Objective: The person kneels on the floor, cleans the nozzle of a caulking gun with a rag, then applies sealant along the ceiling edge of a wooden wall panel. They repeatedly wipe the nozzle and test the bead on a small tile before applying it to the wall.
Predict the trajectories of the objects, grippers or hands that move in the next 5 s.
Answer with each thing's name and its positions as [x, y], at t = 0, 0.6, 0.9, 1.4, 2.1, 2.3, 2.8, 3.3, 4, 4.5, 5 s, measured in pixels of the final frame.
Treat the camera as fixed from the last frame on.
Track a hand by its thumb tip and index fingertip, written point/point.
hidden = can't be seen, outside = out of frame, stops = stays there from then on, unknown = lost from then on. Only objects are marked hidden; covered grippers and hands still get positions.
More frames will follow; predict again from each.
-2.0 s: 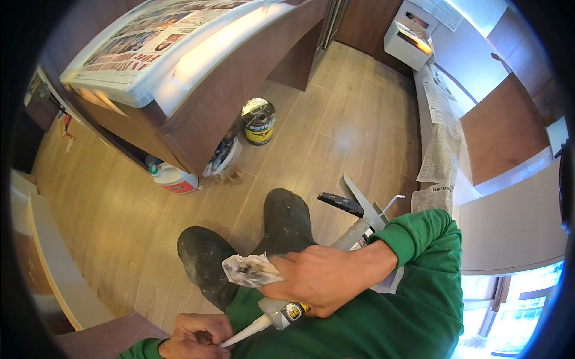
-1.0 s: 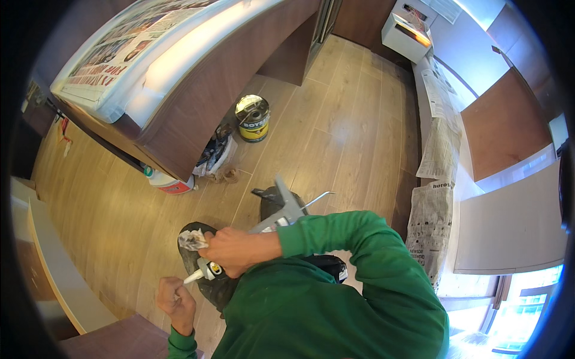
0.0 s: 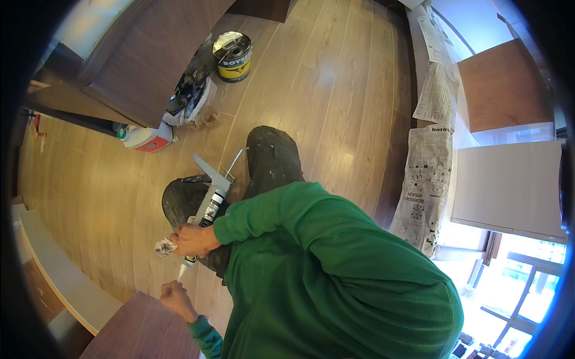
grey caulking gun with sealant tube: [206, 215] [208, 213] [208, 216] [210, 214] [209, 211] [209, 209] [211, 210] [209, 214] [209, 212] [209, 209] [215, 187]
crumpled stained white rag: [165, 247] [167, 242] [168, 240] [169, 236] [174, 232] [172, 234] [170, 233] [170, 243] [171, 238] [178, 238] [181, 197]
left hand: [174, 282]/[178, 285] [173, 285]/[171, 284] [175, 285]/[172, 283] [181, 278]/[178, 276] [192, 268]/[186, 269] [191, 270]/[185, 270] [178, 268]/[179, 269] [181, 276]/[181, 277] [191, 273]/[187, 274] [204, 276]/[198, 276] [170, 312]/[169, 317]
right hand: [202, 252]/[186, 247] [203, 248]/[189, 244] [203, 247]/[186, 243] [206, 251]/[187, 243] [211, 249]/[190, 244] [210, 249]/[190, 246] [205, 246]/[187, 241] [206, 254]/[191, 246] [209, 246]/[191, 243] [218, 248]/[194, 245] [211, 214]/[195, 206]

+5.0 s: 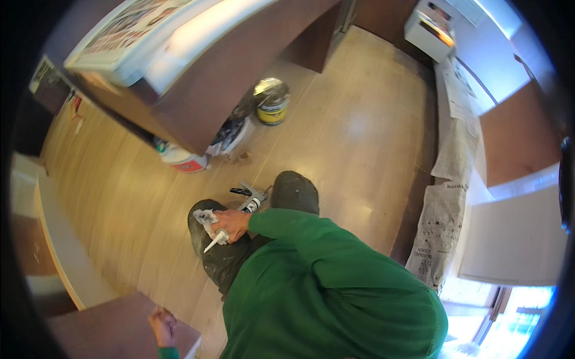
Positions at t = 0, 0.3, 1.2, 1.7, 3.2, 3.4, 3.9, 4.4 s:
grey caulking gun with sealant tube: [238, 218] [227, 224] [231, 217] [308, 195] [370, 176] [417, 163] [405, 169] hidden
crumpled stained white rag: [206, 219] [194, 216] [185, 213] [266, 178] [379, 150] [424, 129] [434, 110] [534, 267]
left hand: [168, 313]/[166, 316] [189, 271]/[191, 269] [174, 260]/[173, 258] [240, 215]/[240, 215] [257, 186]/[256, 183] [297, 169]/[297, 162] [358, 213]/[350, 176] unknown
right hand: [230, 241]/[216, 230] [216, 242]/[203, 230] [216, 234]/[203, 225] [287, 209]/[278, 197] [359, 183]/[368, 163] [409, 159]/[422, 145] [434, 146]/[439, 129] outside/[534, 274]

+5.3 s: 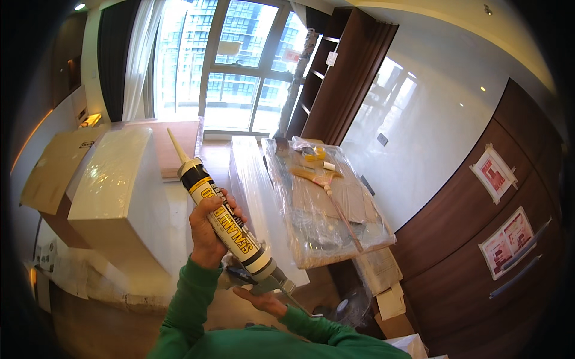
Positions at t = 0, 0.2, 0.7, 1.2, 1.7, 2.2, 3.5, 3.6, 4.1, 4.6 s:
grey caulking gun with sealant tube: [232, 229] [237, 189] [269, 141] [267, 127] [248, 107] [233, 89] [247, 87] stops
crumpled stained white rag: [235, 272] [234, 245] [247, 195] [250, 165] [233, 147] [246, 106] [248, 94] [247, 93] [251, 92] [252, 92]
left hand: [214, 198]/[222, 192] [226, 157]/[232, 157] [264, 116]/[268, 119] [266, 111]/[267, 115] [243, 80]/[244, 83] [237, 85]/[236, 85] [251, 74]/[253, 72] [250, 73]/[252, 72] [243, 70]/[244, 70] [244, 70]/[245, 69]
right hand: [233, 290]/[234, 271] [237, 258]/[238, 244] [260, 193]/[259, 189] [276, 158]/[266, 162] [253, 141]/[241, 144] [232, 116]/[242, 107] [240, 98]/[249, 94] stops

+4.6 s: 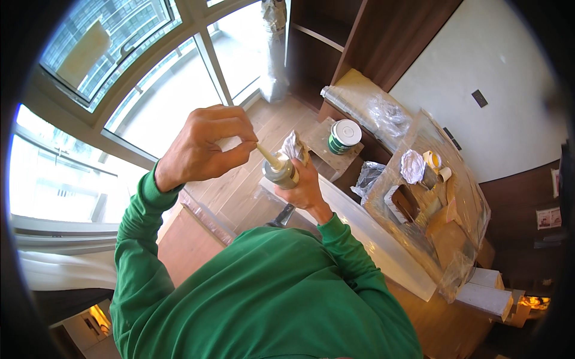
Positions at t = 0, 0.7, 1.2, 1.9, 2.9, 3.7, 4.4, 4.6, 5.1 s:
grey caulking gun with sealant tube: [284, 176] [284, 176] [304, 168] [312, 163] [313, 183] [296, 174] [345, 168] [348, 170] [312, 128]
crumpled stained white rag: [292, 147] [295, 150] [282, 153] [263, 124] [255, 119] [242, 125] [273, 83] [285, 80] [234, 42]
left hand: [245, 148]/[248, 141] [249, 141]/[251, 135] [258, 135]/[259, 114] [244, 118]/[263, 112] [238, 97]/[251, 111] [248, 132]/[262, 130] [243, 80]/[286, 53] [255, 74]/[300, 52] [229, 60]/[238, 46]
right hand: [278, 186]/[285, 162] [278, 186]/[285, 168] [288, 183]/[294, 158] [305, 178]/[317, 162] [352, 231]/[349, 221] [343, 238]/[336, 229] [388, 228]/[370, 232] [374, 227]/[362, 236] [306, 195]/[302, 201]

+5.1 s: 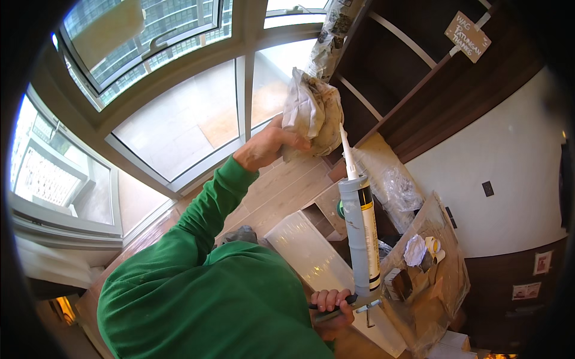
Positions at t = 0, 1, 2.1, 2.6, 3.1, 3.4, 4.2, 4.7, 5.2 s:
grey caulking gun with sealant tube: [361, 235] [343, 217] [350, 215] [349, 216] [353, 221] [356, 223] [353, 225] [337, 220] [326, 220]
crumpled stained white rag: [313, 113] [315, 102] [322, 99] [320, 108] [323, 114] [325, 117] [336, 130] [322, 122] [313, 123]
left hand: [303, 140]/[314, 119] [309, 109]/[314, 106] [306, 95]/[319, 92] [289, 79]/[322, 85] [296, 84]/[327, 87] [300, 84]/[330, 89] [323, 107]/[341, 113] [320, 111]/[324, 106] [314, 94]/[328, 104]
right hand: [344, 300]/[337, 302] [337, 288]/[316, 290] [350, 283]/[330, 288] [345, 293]/[328, 297] [347, 296]/[330, 298] [349, 296]/[332, 298] [345, 295]/[328, 297] [331, 288]/[315, 291] [320, 285]/[303, 288]

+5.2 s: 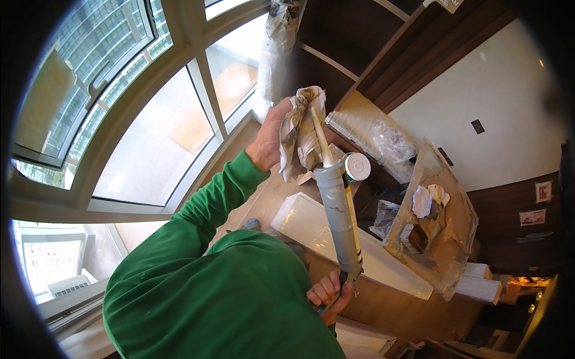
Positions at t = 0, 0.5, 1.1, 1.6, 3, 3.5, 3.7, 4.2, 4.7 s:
grey caulking gun with sealant tube: [340, 219] [356, 226] [364, 229] [345, 202] [340, 100] [387, 87] [393, 86] [400, 69] [397, 75]
crumpled stained white rag: [302, 130] [330, 140] [334, 168] [311, 128] [316, 47] [384, 49] [396, 50] [392, 46] [386, 34]
left hand: [295, 96]/[313, 102] [316, 100]/[340, 104] [354, 147]/[357, 144] [332, 107]/[332, 111] [322, 31]/[330, 37] [404, 41]/[406, 48] [418, 46]/[419, 52] [414, 46]/[417, 48] [402, 38]/[411, 34]
right hand: [352, 283]/[338, 289] [366, 288]/[353, 295] [372, 289]/[358, 294] [330, 265]/[323, 261] [341, 144]/[334, 143] [354, 141]/[345, 131] [355, 129]/[349, 130] [381, 71]/[399, 74] [381, 85]/[398, 86]

